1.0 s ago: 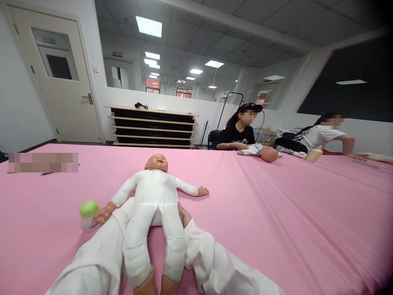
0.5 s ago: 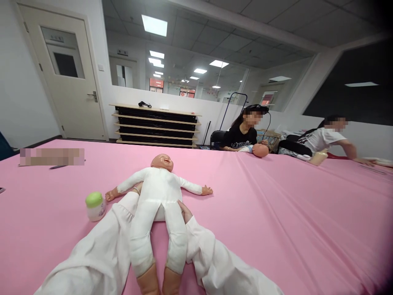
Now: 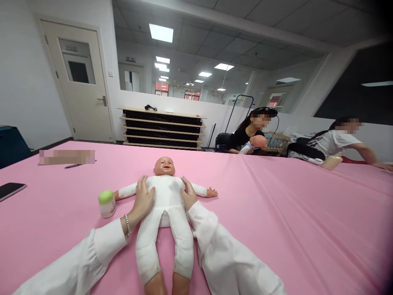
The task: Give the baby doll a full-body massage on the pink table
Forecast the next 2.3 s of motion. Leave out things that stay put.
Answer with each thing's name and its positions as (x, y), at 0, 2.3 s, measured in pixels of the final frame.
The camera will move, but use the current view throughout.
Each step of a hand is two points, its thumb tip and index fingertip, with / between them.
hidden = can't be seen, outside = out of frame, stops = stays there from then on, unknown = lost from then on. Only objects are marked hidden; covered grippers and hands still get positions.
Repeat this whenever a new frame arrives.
baby doll in white bodysuit: (165, 202) (307, 214)
left hand: (153, 188)/(148, 176) (173, 248)/(181, 242)
right hand: (180, 189)/(180, 178) outside

